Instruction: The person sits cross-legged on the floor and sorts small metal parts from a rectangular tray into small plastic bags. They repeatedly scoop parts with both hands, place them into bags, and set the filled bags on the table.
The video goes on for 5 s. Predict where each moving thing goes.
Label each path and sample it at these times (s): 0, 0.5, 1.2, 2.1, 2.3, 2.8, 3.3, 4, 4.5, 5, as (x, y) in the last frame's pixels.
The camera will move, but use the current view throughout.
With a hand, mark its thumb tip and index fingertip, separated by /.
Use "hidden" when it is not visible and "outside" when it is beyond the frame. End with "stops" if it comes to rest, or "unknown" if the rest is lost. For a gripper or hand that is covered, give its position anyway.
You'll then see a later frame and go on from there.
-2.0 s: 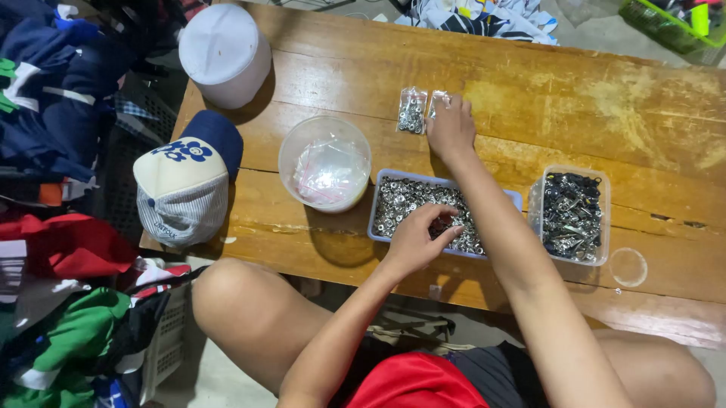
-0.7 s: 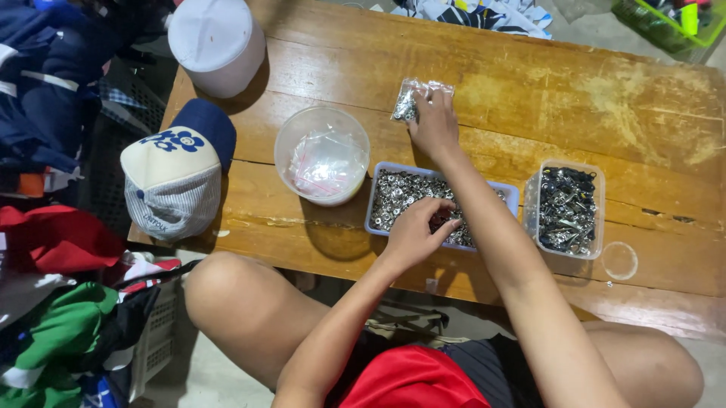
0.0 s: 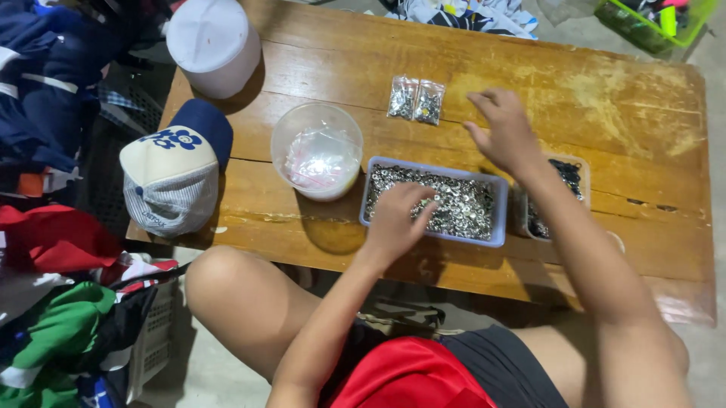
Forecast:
small clear plastic zip bag: hidden hidden hidden (441, 202) (449, 213) (443, 220) (450, 229) (449, 230) (452, 236) (451, 227)
left hand: (438, 205)/(437, 194) (337, 162)/(325, 140) (335, 158)/(329, 133) (421, 197)/(407, 181) (449, 239)/(459, 189) (450, 236)/(460, 199) (465, 241)/(459, 211) (451, 228)/(451, 230) (464, 239)/(464, 221) (460, 235)/(457, 208)
right hand: (467, 127)/(468, 97) (546, 186)/(553, 164) (520, 196)/(524, 179) (459, 218)/(456, 223) (455, 222)/(455, 229) (453, 227)/(453, 229) (448, 247)/(455, 226) (448, 249)/(447, 235) (448, 252)/(447, 233) (471, 239)/(457, 227)

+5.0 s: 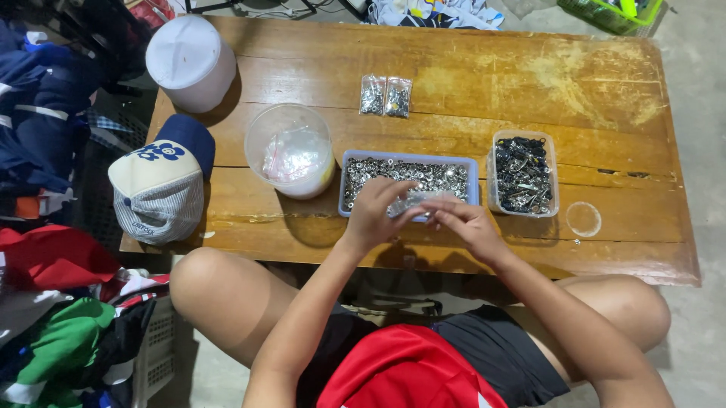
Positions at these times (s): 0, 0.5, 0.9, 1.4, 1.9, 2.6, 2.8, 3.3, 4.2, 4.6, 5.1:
small clear plastic zip bag: (417, 204) (413, 201) (421, 208) (409, 199) (358, 173) (402, 183) (408, 189) (411, 188) (384, 174) (329, 163) (323, 168)
left hand: (425, 209)/(418, 184) (421, 206)/(415, 169) (428, 218)/(426, 185) (420, 207)/(411, 177) (380, 175)/(356, 146) (412, 195)/(400, 167) (414, 200)/(405, 173) (415, 201)/(406, 175) (405, 183)/(390, 157) (317, 158)/(331, 137) (292, 152)/(326, 135)
right hand: (439, 214)/(424, 205) (437, 207)/(427, 203) (425, 220)/(415, 217) (430, 216)/(421, 196) (430, 204)/(424, 188) (434, 176)/(428, 162) (433, 176)/(425, 166) (437, 189)/(420, 168) (434, 178)/(421, 170) (412, 206)/(398, 194) (432, 190)/(425, 190)

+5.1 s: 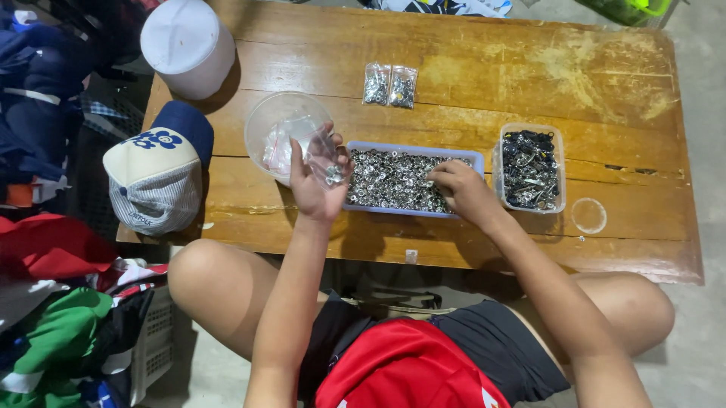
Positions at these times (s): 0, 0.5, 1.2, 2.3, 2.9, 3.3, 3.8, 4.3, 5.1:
small clear plastic zip bag: (326, 159) (390, 169) (411, 180) (372, 166) (367, 168) (389, 171) (413, 179) (417, 180) (412, 177)
left hand: (293, 141)/(329, 124) (410, 181)/(396, 148) (422, 191)/(412, 159) (388, 162)/(382, 149) (382, 168)/(368, 148) (408, 175)/(386, 151) (422, 193)/(410, 161) (423, 195)/(416, 164) (424, 186)/(412, 157)
right hand: (436, 182)/(429, 182) (443, 169)/(434, 165) (430, 174)/(422, 167) (414, 187)/(412, 172) (417, 188)/(412, 183) (428, 179)/(421, 175) (436, 176)/(431, 167) (437, 175)/(434, 165) (432, 172)/(425, 165)

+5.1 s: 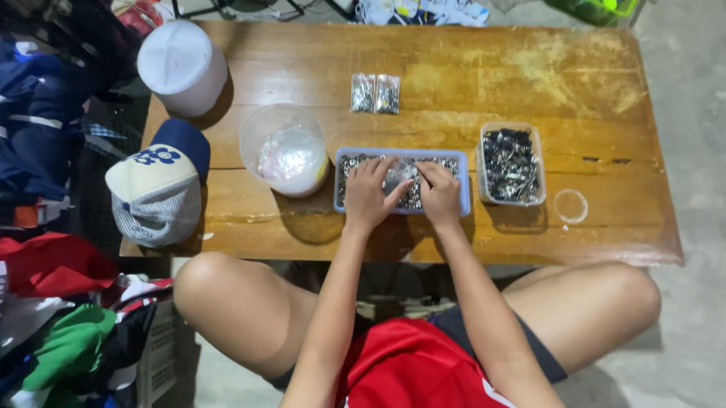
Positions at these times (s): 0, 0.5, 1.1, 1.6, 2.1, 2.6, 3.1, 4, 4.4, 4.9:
small clear plastic zip bag: (399, 177) (397, 177) (402, 177) (400, 176) (391, 178) (385, 185) (382, 189) (403, 195) (397, 196) (395, 191)
left hand: (411, 184)/(399, 158) (410, 182)/(396, 159) (414, 186)/(398, 159) (412, 182)/(396, 157) (406, 183)/(393, 157) (399, 193)/(389, 175) (393, 193)/(386, 176) (416, 208)/(404, 176) (412, 205)/(400, 175) (410, 201)/(393, 175)
right hand: (419, 173)/(413, 167) (422, 171)/(416, 165) (424, 172)/(415, 164) (423, 171)/(415, 165) (422, 175)/(414, 171) (423, 189)/(415, 186) (424, 199)/(418, 195) (423, 187)/(421, 176) (404, 191)/(400, 174) (464, 280)/(449, 292)

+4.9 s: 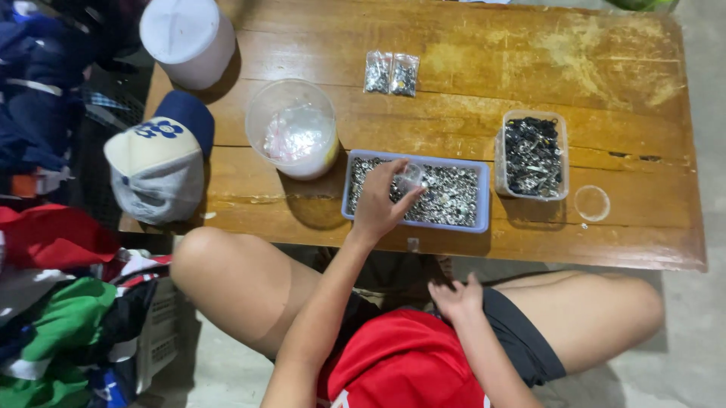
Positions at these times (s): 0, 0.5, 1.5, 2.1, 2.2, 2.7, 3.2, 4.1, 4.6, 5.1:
small clear plastic zip bag: (408, 179) (403, 179) (400, 177) (402, 175) (401, 177) (404, 180) (410, 178) (413, 182) (411, 184) (359, 165)
left hand: (424, 190)/(407, 161) (418, 189)/(401, 161) (419, 184)/(402, 157) (420, 183)/(402, 158) (419, 184)/(402, 159) (422, 189)/(406, 160) (427, 189)/(409, 161) (427, 192)/(413, 161) (424, 192)/(409, 161) (330, 152)/(361, 135)
right hand: (473, 272)/(456, 284) (489, 251)/(469, 230) (461, 243)/(447, 252) (442, 184)/(440, 170) (444, 187)/(438, 172) (442, 185)/(432, 180) (443, 183)/(439, 178) (425, 171)/(426, 164) (428, 175)/(421, 166) (395, 195)/(397, 174)

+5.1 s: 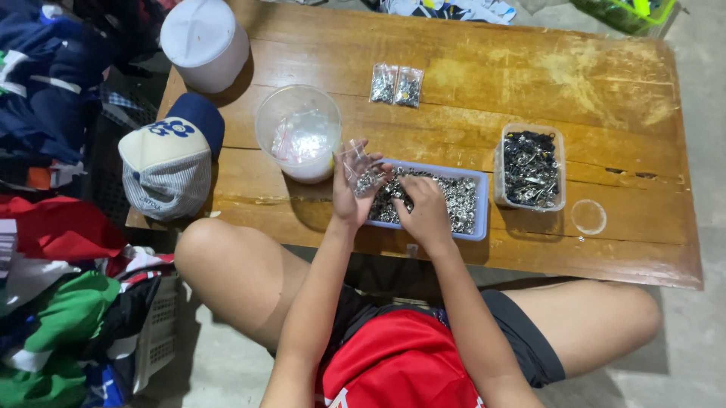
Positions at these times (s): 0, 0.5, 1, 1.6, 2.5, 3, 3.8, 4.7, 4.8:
small clear plastic zip bag: (361, 169) (360, 164) (360, 163) (376, 172) (391, 184) (397, 191) (398, 192) (368, 169) (372, 170)
left hand: (333, 155)/(364, 140) (390, 179)/(367, 139) (383, 172)/(380, 148) (372, 166)/(385, 146) (404, 189)/(392, 171) (412, 198)/(401, 171) (414, 199)/(404, 172) (386, 183)/(372, 151) (391, 188)/(376, 150)
right hand: (395, 200)/(398, 179) (405, 197)/(398, 190) (410, 195)/(404, 188) (411, 194)/(405, 186) (418, 188)/(409, 181) (410, 181)/(403, 178) (411, 180)/(395, 168) (404, 198)/(398, 190) (405, 199)/(398, 190)

